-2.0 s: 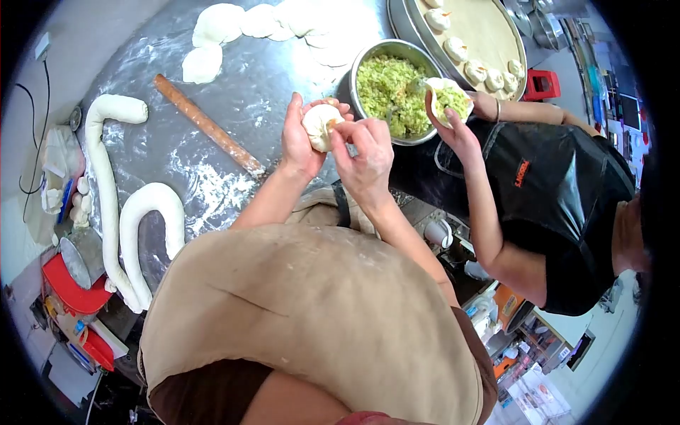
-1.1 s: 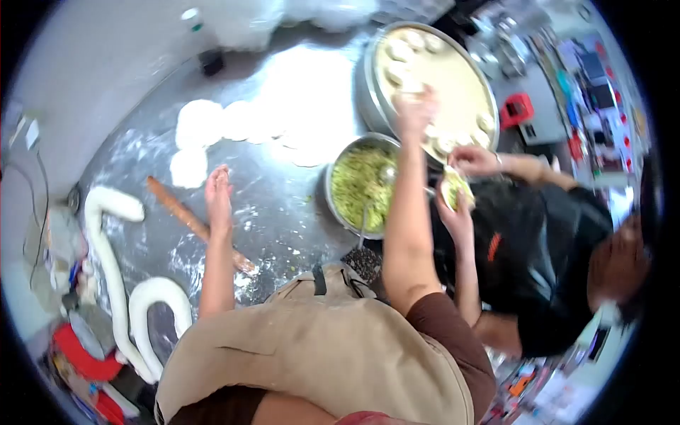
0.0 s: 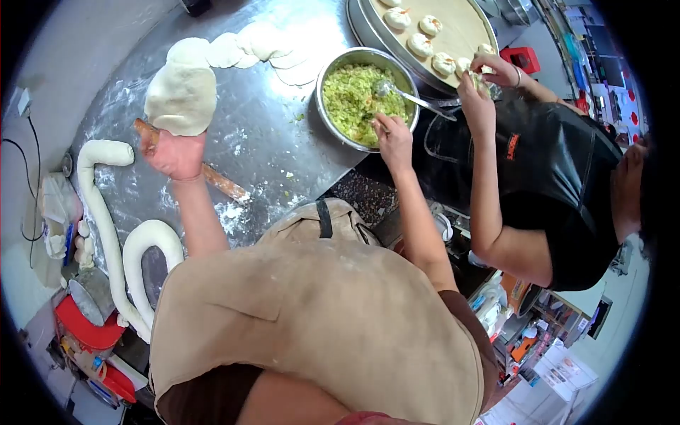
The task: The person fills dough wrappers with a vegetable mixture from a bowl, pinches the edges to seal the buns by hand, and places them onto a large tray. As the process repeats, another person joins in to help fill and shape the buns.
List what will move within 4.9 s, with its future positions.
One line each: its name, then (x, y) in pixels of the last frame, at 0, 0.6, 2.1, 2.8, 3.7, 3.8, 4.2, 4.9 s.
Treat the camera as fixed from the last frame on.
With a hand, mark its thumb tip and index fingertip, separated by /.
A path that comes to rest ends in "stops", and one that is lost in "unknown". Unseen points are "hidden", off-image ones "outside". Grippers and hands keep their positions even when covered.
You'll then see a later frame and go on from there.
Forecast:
round dough wrapper / bun: (181, 102) (307, 115) (327, 117) (355, 101) (340, 118) (339, 123) (324, 138) (315, 145)
metal spoon: (375, 117) (376, 124) (402, 122) (381, 107) hidden hidden hidden hidden
left hand: (139, 143)/(161, 95) (277, 97)/(307, 82) (298, 88)/(329, 90) (325, 73)/(354, 71) (323, 90)/(347, 91) (325, 98)/(347, 96) (319, 125)/(331, 110) (317, 136)/(328, 120)
right hand: (374, 126)/(377, 119) (377, 119)/(372, 123) (410, 121)/(399, 118) (379, 145)/(388, 128) (377, 120)/(368, 124) (369, 121)/(363, 125) (353, 124)/(352, 125) (341, 132)/(344, 133)

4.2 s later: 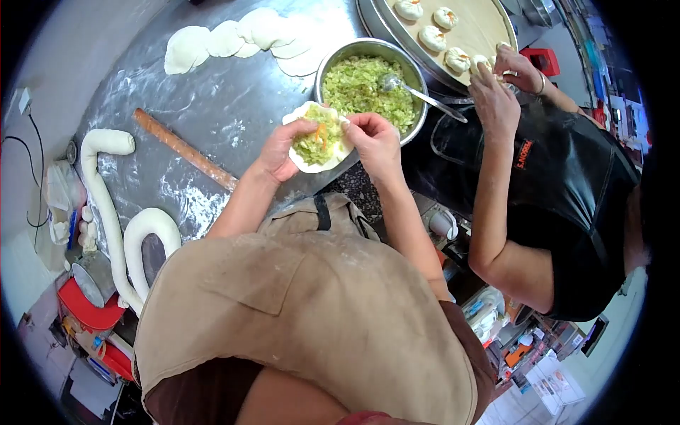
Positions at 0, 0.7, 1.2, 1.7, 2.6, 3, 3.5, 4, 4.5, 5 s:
round dough wrapper / bun: (318, 137) (307, 145) (313, 136) (308, 137) (343, 105) (345, 108) (340, 107) (337, 114) (350, 111) (356, 114)
left hand: (311, 124)/(327, 108) (308, 136)/(322, 118) (309, 123)/(325, 113) (312, 124)/(325, 119) (349, 100)/(352, 77) (349, 100)/(355, 86) (340, 102)/(350, 90) (338, 110)/(347, 101) (351, 103)/(358, 91) (351, 106)/(363, 90)
right hand: (349, 123)/(349, 124) (335, 133)/(339, 132) (344, 123)/(345, 124) (334, 130)/(338, 124) (366, 105)/(367, 103) (371, 112)/(374, 107) (364, 115)/(368, 112) (354, 121)/(360, 116) (367, 112)/(372, 109) (372, 120)/(376, 117)

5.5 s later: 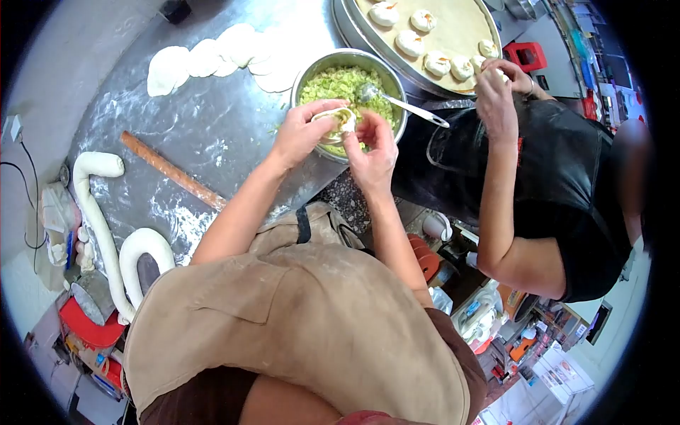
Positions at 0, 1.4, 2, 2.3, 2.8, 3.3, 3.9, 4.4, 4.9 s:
round dough wrapper / bun: (335, 124) (327, 126) (348, 147) (351, 159) (343, 161) (351, 159) (304, 174) (294, 169) (290, 182)
left hand: (328, 122)/(344, 107) (320, 117)/(335, 107) (337, 109)/(327, 111) (333, 125)/(335, 119) (342, 146)/(347, 133) (326, 136)/(353, 130) (301, 141)/(318, 147) (260, 133)/(296, 133) (265, 137)/(294, 151)
right hand: (350, 132)/(356, 128) (338, 130)/(343, 126) (362, 145)/(360, 141) (366, 160)/(368, 157) (354, 176)/(363, 168) (364, 168)/(368, 161) (321, 182)/(325, 171) (312, 172)/(318, 167) (304, 190)/(308, 181)

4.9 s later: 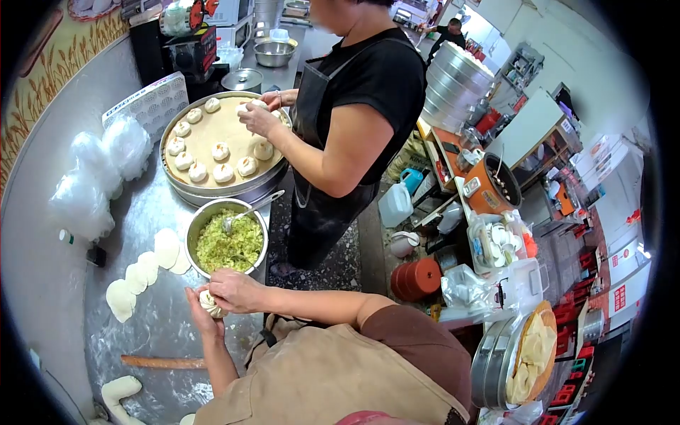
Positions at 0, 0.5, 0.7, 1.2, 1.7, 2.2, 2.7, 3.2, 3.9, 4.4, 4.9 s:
round dough wrapper / bun: (212, 303) (200, 310) (200, 313) (216, 319) (219, 318) (212, 320) (215, 326) (193, 317) (197, 310) (191, 314) (142, 194)
left hand: (184, 291)/(205, 287) (172, 307)/(194, 289) (171, 304)/(195, 291) (193, 289)/(219, 288) (194, 291)/(223, 287) (187, 316)/(210, 304) (189, 318)/(209, 311) (171, 311)/(189, 304) (170, 307)/(189, 294) (170, 314)/(183, 294) (124, 282)/(139, 260)
right hand: (217, 299)/(212, 292) (210, 303)/(210, 299) (211, 308)/(205, 302) (224, 312)/(213, 309) (222, 313)/(212, 309) (221, 324)/(220, 322) (210, 292)/(212, 290) (216, 262)/(220, 260) (202, 307)/(199, 303) (202, 321)/(190, 304) (143, 206)/(143, 185)

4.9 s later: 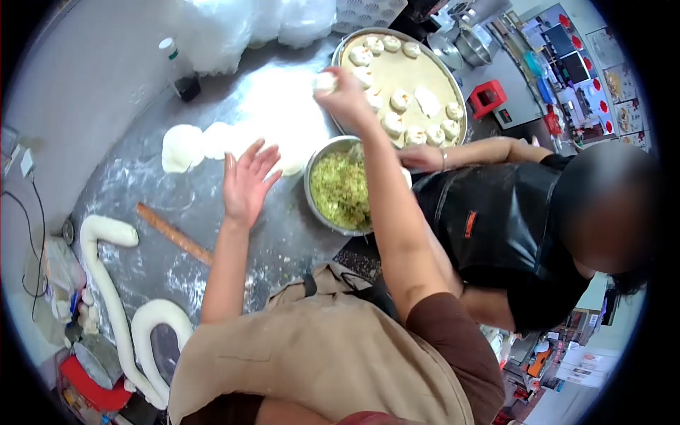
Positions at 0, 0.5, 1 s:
round dough wrapper / bun: (326, 84) (387, 76) (375, 88)
left hand: (227, 157)/(262, 145) (234, 201)/(236, 197) (320, 184)/(282, 148)
right hand: (316, 97)/(328, 74) (380, 70)/(400, 64) (316, 193)/(316, 186)

